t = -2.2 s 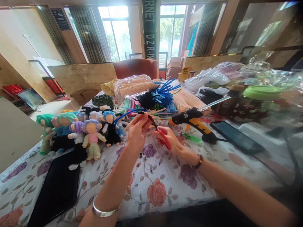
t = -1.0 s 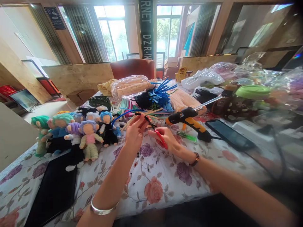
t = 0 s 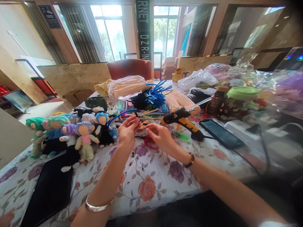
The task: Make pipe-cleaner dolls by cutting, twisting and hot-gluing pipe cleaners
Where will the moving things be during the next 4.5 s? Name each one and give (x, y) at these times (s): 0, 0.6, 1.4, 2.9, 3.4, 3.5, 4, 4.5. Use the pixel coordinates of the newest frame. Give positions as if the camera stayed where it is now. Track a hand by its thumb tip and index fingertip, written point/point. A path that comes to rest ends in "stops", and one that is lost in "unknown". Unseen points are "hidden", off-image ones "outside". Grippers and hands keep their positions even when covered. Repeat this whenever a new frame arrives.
short black pipe cleaner: (137, 115) (153, 123) (152, 122) (152, 124) (151, 124) (151, 124) (151, 125) (148, 126)
left hand: (141, 118)/(136, 118) (150, 119)/(150, 124) (153, 121)/(153, 129) (150, 128)/(152, 128) (153, 128)/(153, 126) (154, 128)/(153, 127) (155, 130)/(154, 128) unknown
right hand: (147, 131)/(144, 130) (155, 120)/(155, 122) (155, 119)/(153, 119) (153, 120)/(152, 121) (151, 122)/(149, 124) (150, 123)/(148, 123) (151, 124)/(147, 123) (151, 123)/(149, 122)

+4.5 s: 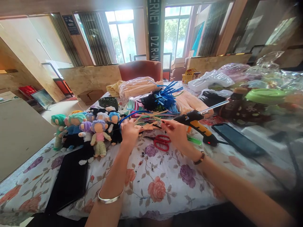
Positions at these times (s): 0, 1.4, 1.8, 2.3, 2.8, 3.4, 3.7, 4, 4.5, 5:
red-handled scissors: (159, 141) (159, 141) (159, 141) (159, 141) (158, 140) (159, 135) stops
short black pipe cleaner: (159, 126) (158, 123) (158, 122) (158, 123) (148, 119) (144, 117) (144, 116) (146, 117) stops
right hand: (162, 123)/(159, 122) (161, 123)/(161, 122) (162, 123)/(161, 124) (161, 123)/(159, 125) (157, 143)/(161, 141) (157, 135)/(159, 136) (154, 136)/(159, 139) (154, 132)/(159, 138) stops

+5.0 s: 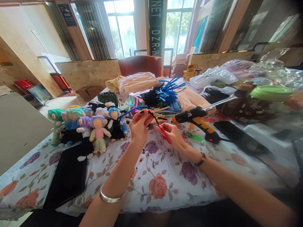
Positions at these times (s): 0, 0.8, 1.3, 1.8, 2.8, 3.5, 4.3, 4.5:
short black pipe cleaner: (148, 112) (148, 112) (149, 112) (149, 112) (151, 112) (153, 113) stops
left hand: (149, 109)/(146, 112) (148, 109)/(146, 112) (148, 109)/(146, 112) (148, 109)/(147, 112) (149, 109)/(149, 111) (151, 110)/(151, 111) stops

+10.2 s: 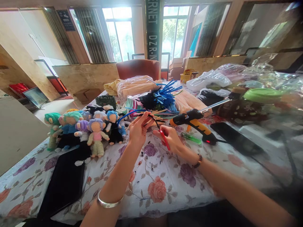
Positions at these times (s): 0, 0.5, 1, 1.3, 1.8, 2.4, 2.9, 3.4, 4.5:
red-handled scissors: (162, 134) (162, 133) (162, 134) (162, 134) (162, 134) (162, 133) (163, 133) (162, 133) (168, 133)
short black pipe cleaner: (150, 115) (150, 115) (150, 115) (150, 116) (150, 116) (151, 116) (151, 116) (149, 116) (150, 122)
left hand: (147, 113)/(147, 114) (147, 113)/(147, 114) (147, 113)/(147, 113) (147, 113)/(147, 113) (147, 113)/(147, 114) (149, 113)/(148, 114) (149, 113)/(148, 114) (147, 113)/(147, 114) (151, 116)/(151, 119)
right hand: (152, 131)/(162, 137) (152, 132)/(162, 136) (152, 131)/(163, 137) (153, 131)/(163, 137) (153, 131)/(160, 136) (153, 130)/(163, 138) (154, 130)/(162, 137) (153, 131)/(161, 138) (160, 136)/(172, 138)

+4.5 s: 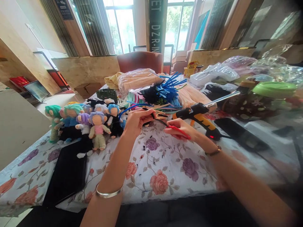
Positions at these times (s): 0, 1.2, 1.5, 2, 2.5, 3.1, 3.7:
red-handled scissors: (171, 127) (170, 130) (169, 129) (169, 130) (168, 130) (168, 130) (165, 129)
right hand: (162, 130)/(175, 132) (160, 132)/(172, 131) (160, 133)/(169, 134) (160, 132)/(169, 135) (159, 133)/(170, 136) (160, 132)/(170, 136) (160, 131)/(168, 139)

